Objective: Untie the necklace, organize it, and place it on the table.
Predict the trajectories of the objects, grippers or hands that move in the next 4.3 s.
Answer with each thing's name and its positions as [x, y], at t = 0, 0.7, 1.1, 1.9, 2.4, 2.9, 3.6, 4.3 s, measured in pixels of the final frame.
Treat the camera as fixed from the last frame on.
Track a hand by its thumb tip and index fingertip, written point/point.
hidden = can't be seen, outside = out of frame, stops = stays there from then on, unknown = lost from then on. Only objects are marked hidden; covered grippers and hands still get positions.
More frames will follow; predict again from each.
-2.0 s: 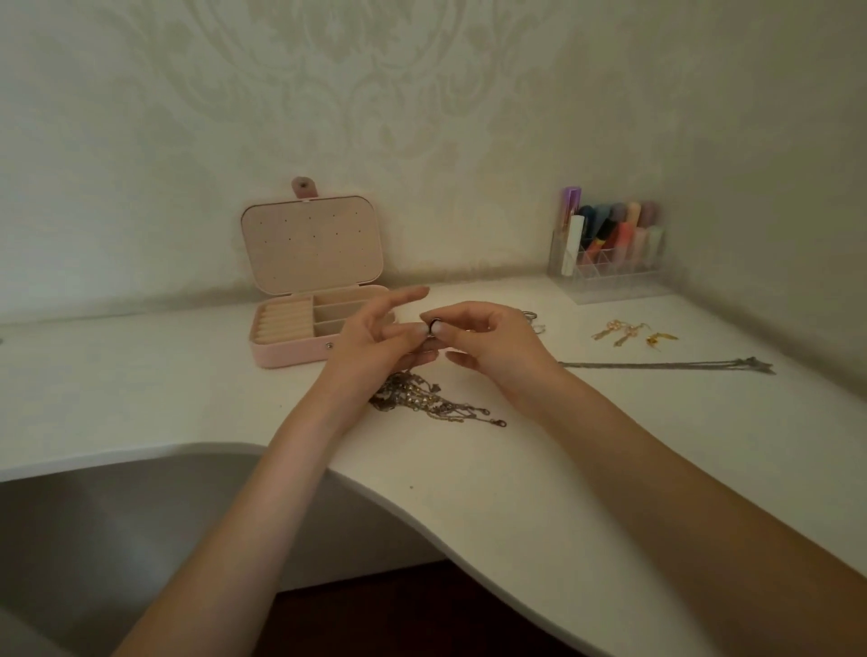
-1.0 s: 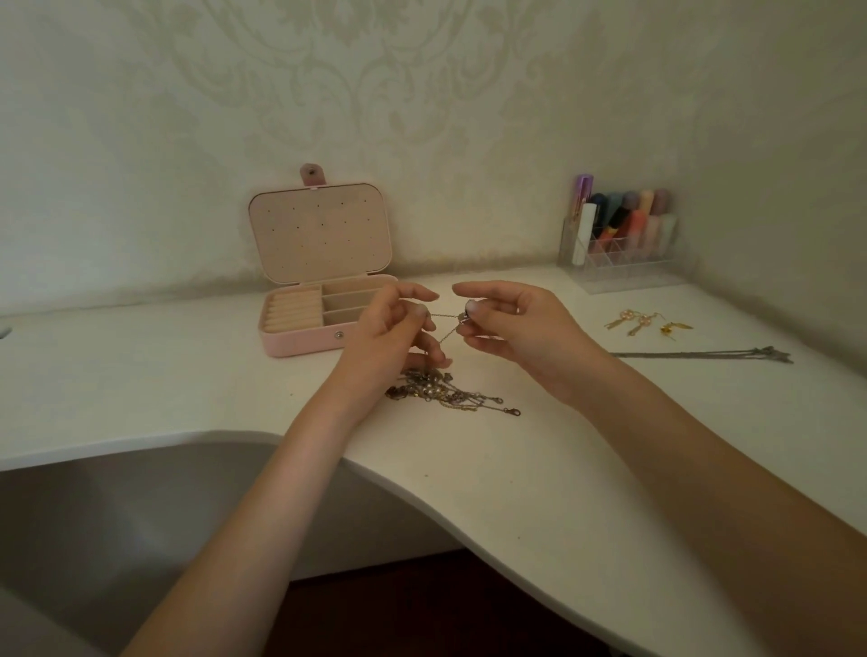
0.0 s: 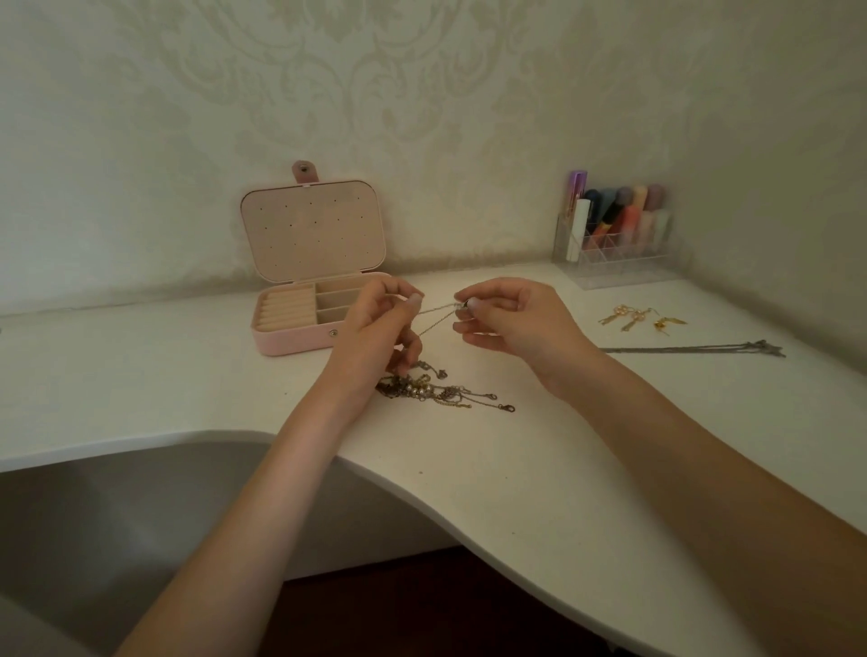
thin necklace with dark pendant: [440, 314] [495, 289] [532, 285] [582, 320] [630, 346] [563, 350] [527, 327] [542, 290]
tangled bunch of necklaces: [420, 386] [427, 378] [424, 373] [415, 348] [417, 374] [394, 377] stops
left hand: [417, 302]/[416, 299] [449, 320]/[443, 339] [426, 323]/[424, 335] [350, 340]/[373, 320] [393, 343]/[424, 313] [472, 301]/[481, 293] [510, 302]/[515, 310] [508, 308]/[519, 317]
right hand: [471, 303]/[458, 298] [575, 244]/[561, 236] [647, 235]/[623, 230] [738, 265]/[724, 247] [624, 248]/[612, 241] [525, 275]/[510, 274] [554, 255]/[536, 248] [623, 217]/[629, 209]

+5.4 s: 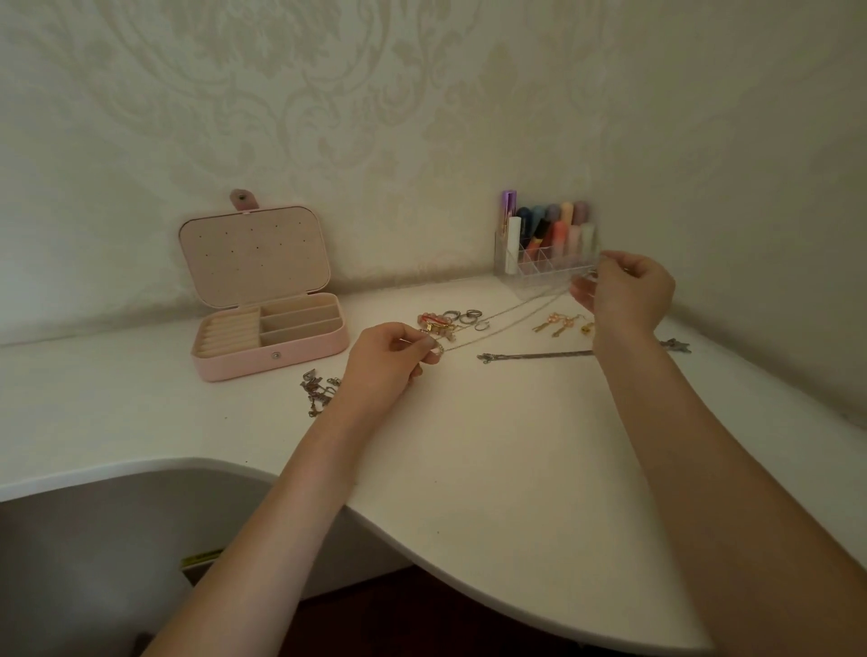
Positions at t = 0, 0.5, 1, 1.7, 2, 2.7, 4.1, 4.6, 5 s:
thin necklace with dark pendant: [512, 316] [592, 367] [608, 371] [596, 369] [537, 378] stops
thin silver chain necklace: hidden hidden hidden hidden hidden hidden [318, 345] [327, 337] [338, 314]
tangled bunch of necklaces: [318, 392] [318, 392] [318, 392] [318, 392] [318, 392] [318, 399] [311, 402] [313, 403] [306, 405]
left hand: [428, 339]/[433, 348] [487, 363]/[495, 362] [528, 350]/[516, 321] [541, 371]/[521, 323] [401, 343]/[410, 308] [305, 373]/[316, 379] [315, 350]/[315, 340] [326, 351]/[330, 352] [316, 341]/[318, 349]
right hand: [604, 265]/[603, 256] [680, 339]/[680, 338] [681, 323]/[686, 301] [641, 337]/[663, 317] [544, 320]/[539, 305] [312, 369]/[312, 372] [311, 322]/[312, 326] [319, 307]/[320, 313] [370, 267]/[363, 270]

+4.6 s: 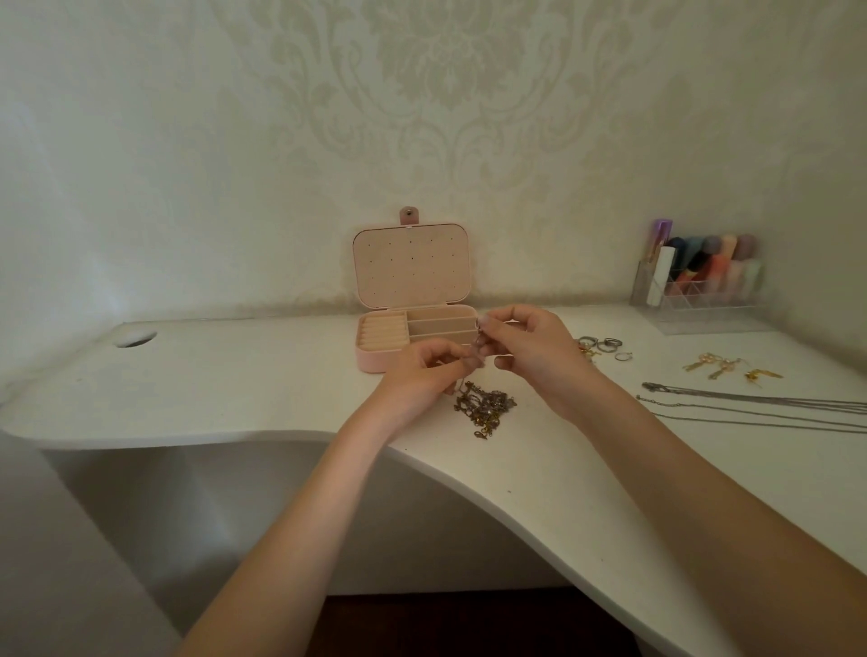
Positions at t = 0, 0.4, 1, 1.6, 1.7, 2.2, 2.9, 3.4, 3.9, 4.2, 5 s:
thin silver chain necklace: [480, 347] [493, 326] [508, 311] [530, 318] [535, 325] [545, 324] [530, 328] [534, 360] [593, 379] [539, 394] [519, 386]
tangled bunch of necklaces: [482, 406] [480, 407] [464, 402] [461, 407] [461, 407] [459, 401] [449, 396] [436, 398] [435, 401] [435, 410] [416, 403]
left hand: [475, 360]/[480, 362] [468, 349]/[473, 357] [452, 331]/[453, 340] [460, 339]/[465, 340] [461, 341]/[467, 351] [458, 348]/[452, 359] [426, 346]/[419, 338] [401, 347]/[405, 336] [417, 359]/[416, 335] [457, 381]/[452, 350] [510, 343]/[516, 338]
right hand: [477, 318]/[477, 323] [529, 285]/[523, 288] [595, 270]/[585, 270] [635, 280]/[624, 278] [642, 282]/[629, 282] [655, 302]/[641, 301] [685, 311]/[669, 308] [694, 321]/[711, 313] [624, 287]/[619, 286] [502, 314]/[503, 325] [512, 306]/[516, 318]

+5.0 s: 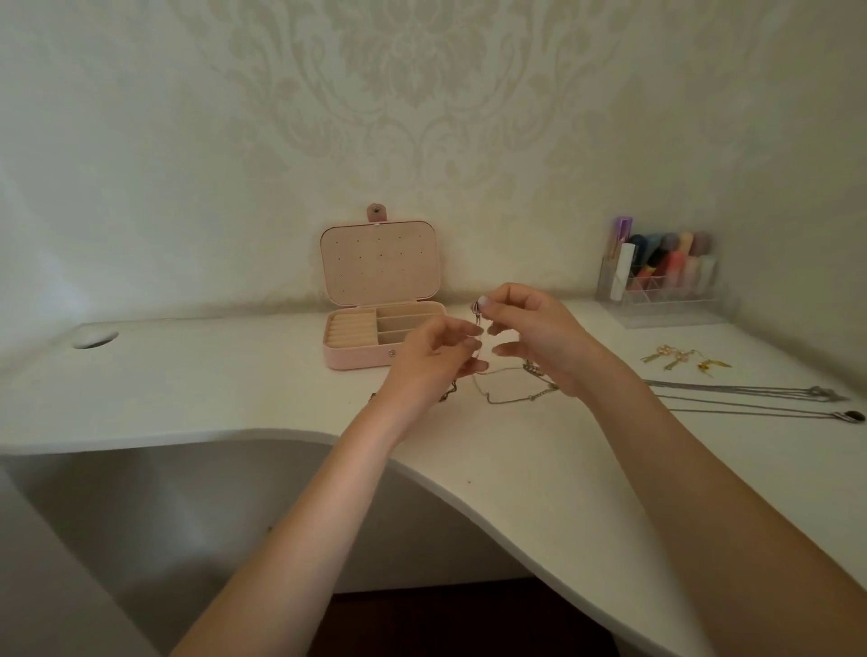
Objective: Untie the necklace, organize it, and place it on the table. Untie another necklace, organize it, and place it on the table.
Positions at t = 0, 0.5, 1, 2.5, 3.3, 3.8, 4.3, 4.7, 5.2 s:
thin silver chain necklace: [482, 379] [484, 348] [582, 351] [743, 441] [741, 439] [738, 438] [761, 442] [741, 433] [691, 414]
left hand: [474, 338]/[480, 333] [483, 340]/[482, 347] [519, 370]/[522, 371] [670, 418]/[646, 366] [643, 394]/[596, 340] [671, 435]/[588, 377] [707, 453]/[694, 384] [690, 448]/[662, 415] [551, 396]/[556, 371]
right hand: [474, 302]/[478, 313] [505, 284]/[503, 289] [686, 299]/[680, 302] [794, 398]/[811, 364] [849, 387]/outside [822, 421]/outside [845, 403]/[826, 409] [800, 417]/[772, 454] [687, 391]/[669, 368]

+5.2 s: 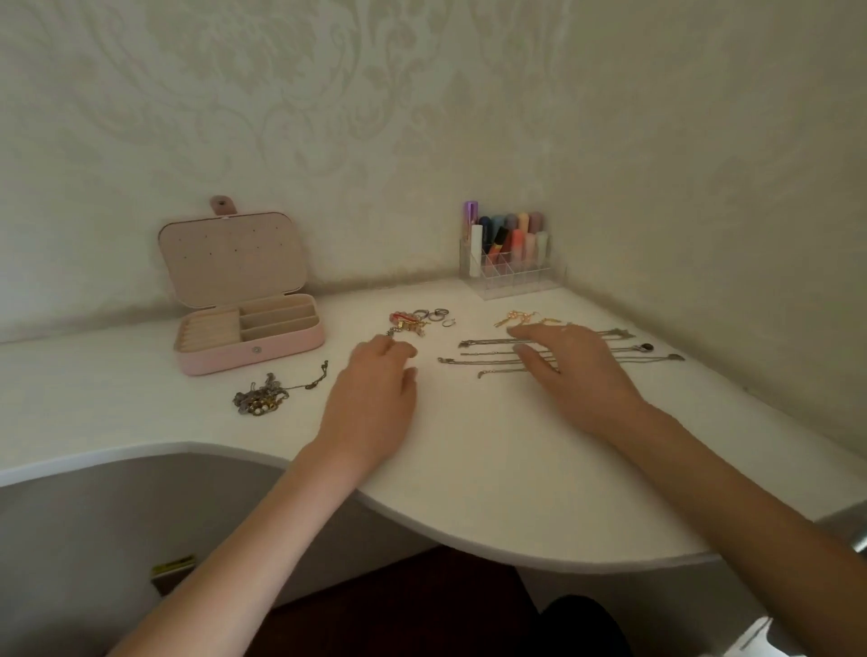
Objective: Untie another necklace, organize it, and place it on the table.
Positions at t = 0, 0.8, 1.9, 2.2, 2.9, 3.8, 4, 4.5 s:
tangled bunch of necklaces: [261, 397] [265, 357] [272, 360] [277, 362] [268, 365] [258, 383] [264, 385] [271, 382]
left hand: [410, 366]/[414, 344] [256, 321]/[264, 344] [270, 330]/[273, 339] [273, 334]/[284, 328] [257, 329]/[246, 334] [260, 326]/[264, 325] [266, 329]/[270, 326] [256, 323]/[256, 322]
right hand: [516, 344]/[505, 328] [303, 337]/[304, 338] [284, 341]/[287, 339] [294, 326]/[299, 326] [309, 333]/[289, 322] [282, 335]/[287, 348] [268, 343]/[268, 355] [310, 316]/[311, 326]

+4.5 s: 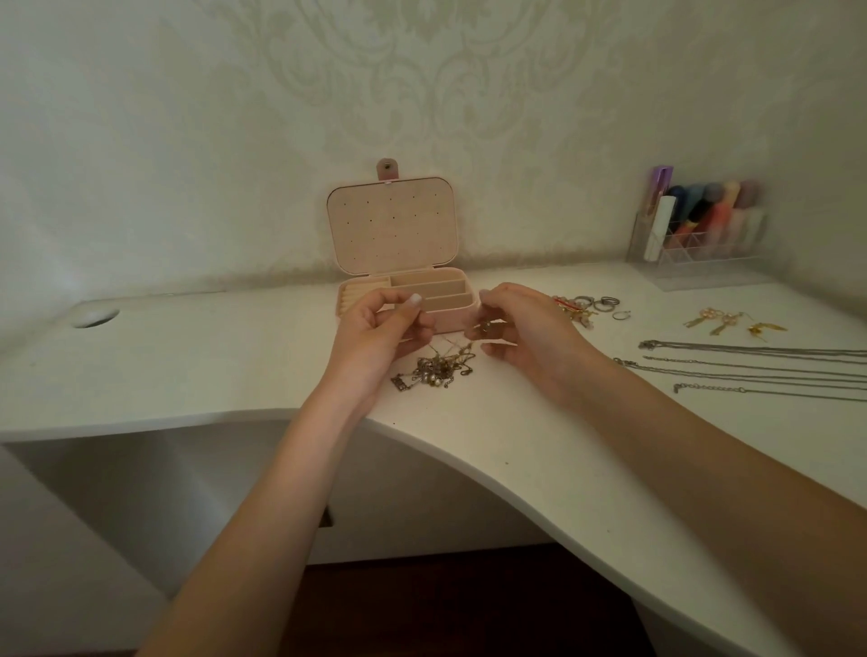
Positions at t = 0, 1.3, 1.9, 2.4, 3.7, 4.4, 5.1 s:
tangled bunch of necklaces: [435, 364] [471, 352] [483, 366] [456, 362] [436, 355] [460, 345] [440, 344]
left hand: [418, 297]/[419, 296] [426, 314]/[401, 255] [483, 345]/[491, 342] [449, 308]/[447, 315] [441, 324]/[443, 285] [463, 336]/[468, 318] [405, 289]/[422, 302]
right hand: [476, 295]/[479, 307] [462, 271]/[458, 292] [475, 251]/[457, 268] [492, 250]/[480, 264] [435, 362]/[450, 358] [468, 305]/[469, 310] [496, 269]/[507, 272]

